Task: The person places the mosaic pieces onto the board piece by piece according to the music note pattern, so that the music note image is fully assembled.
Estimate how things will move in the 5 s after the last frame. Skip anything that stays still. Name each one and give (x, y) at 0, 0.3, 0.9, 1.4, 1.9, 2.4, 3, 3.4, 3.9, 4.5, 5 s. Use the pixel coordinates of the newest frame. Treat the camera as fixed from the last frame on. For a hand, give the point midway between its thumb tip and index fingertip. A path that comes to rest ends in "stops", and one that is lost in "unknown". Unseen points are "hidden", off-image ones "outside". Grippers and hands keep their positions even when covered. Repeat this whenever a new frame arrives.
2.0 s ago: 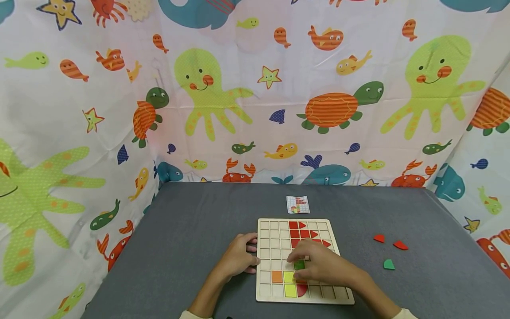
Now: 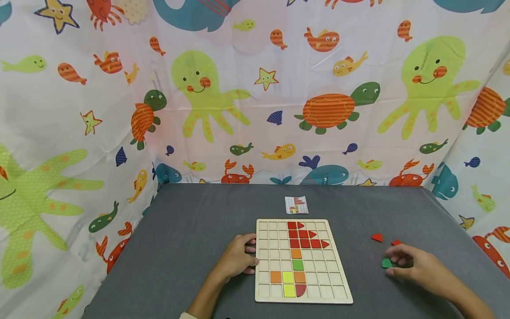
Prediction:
green quarter-circle mosaic piece: (386, 263) (385, 264) (383, 263) (367, 263) (339, 262) (316, 266) (289, 275) (279, 283) (278, 289) stops
right hand: (384, 259) (381, 261) (381, 262) (365, 262) (337, 263) (314, 268) (286, 275) (279, 283) (278, 290) (280, 282) (299, 258)

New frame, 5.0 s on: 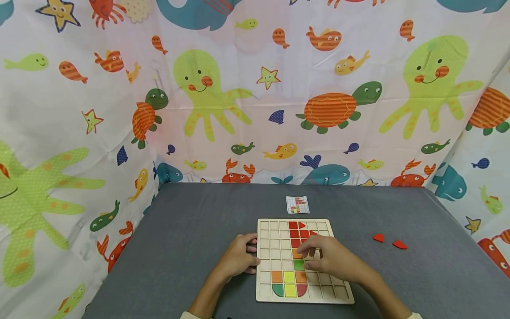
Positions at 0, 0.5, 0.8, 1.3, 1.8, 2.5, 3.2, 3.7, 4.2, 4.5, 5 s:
red quarter-circle mosaic piece: (379, 237) (379, 237) (379, 237) (379, 237) (379, 237) (379, 238) (376, 236) (358, 234) (335, 238) (320, 243) (302, 250)
right hand: (301, 258) (329, 237) (345, 231) (368, 231) (377, 235) (376, 236) (372, 238) (354, 236) (331, 240) (320, 245) (300, 251)

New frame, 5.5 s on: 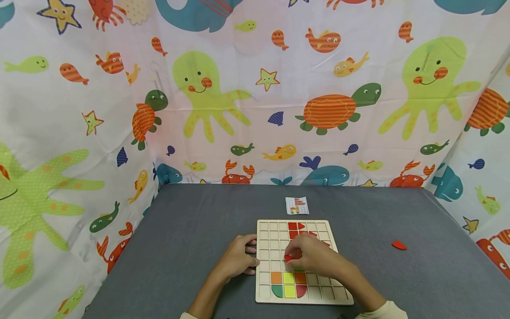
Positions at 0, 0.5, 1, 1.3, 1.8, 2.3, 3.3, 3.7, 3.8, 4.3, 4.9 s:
right hand: (287, 261) (285, 264) (287, 264) (297, 255) (323, 240) (353, 230) (394, 236) (401, 240) (399, 240) (397, 241) (392, 243)

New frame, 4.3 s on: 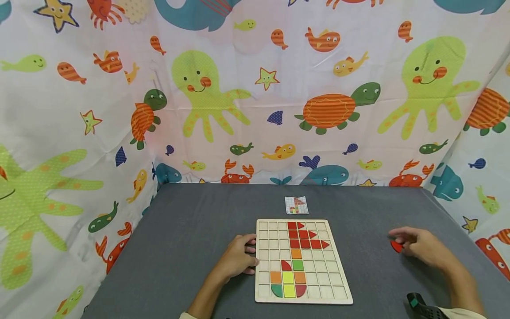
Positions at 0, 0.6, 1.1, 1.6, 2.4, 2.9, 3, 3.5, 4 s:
red quarter-circle mosaic piece: (396, 245) (391, 245) (381, 240) (354, 236) (310, 244) (292, 252) (289, 254) (278, 262) hidden
right hand: (396, 240) (391, 243) (380, 240) (352, 237) (311, 243) (291, 252) (288, 255) (279, 262) unknown

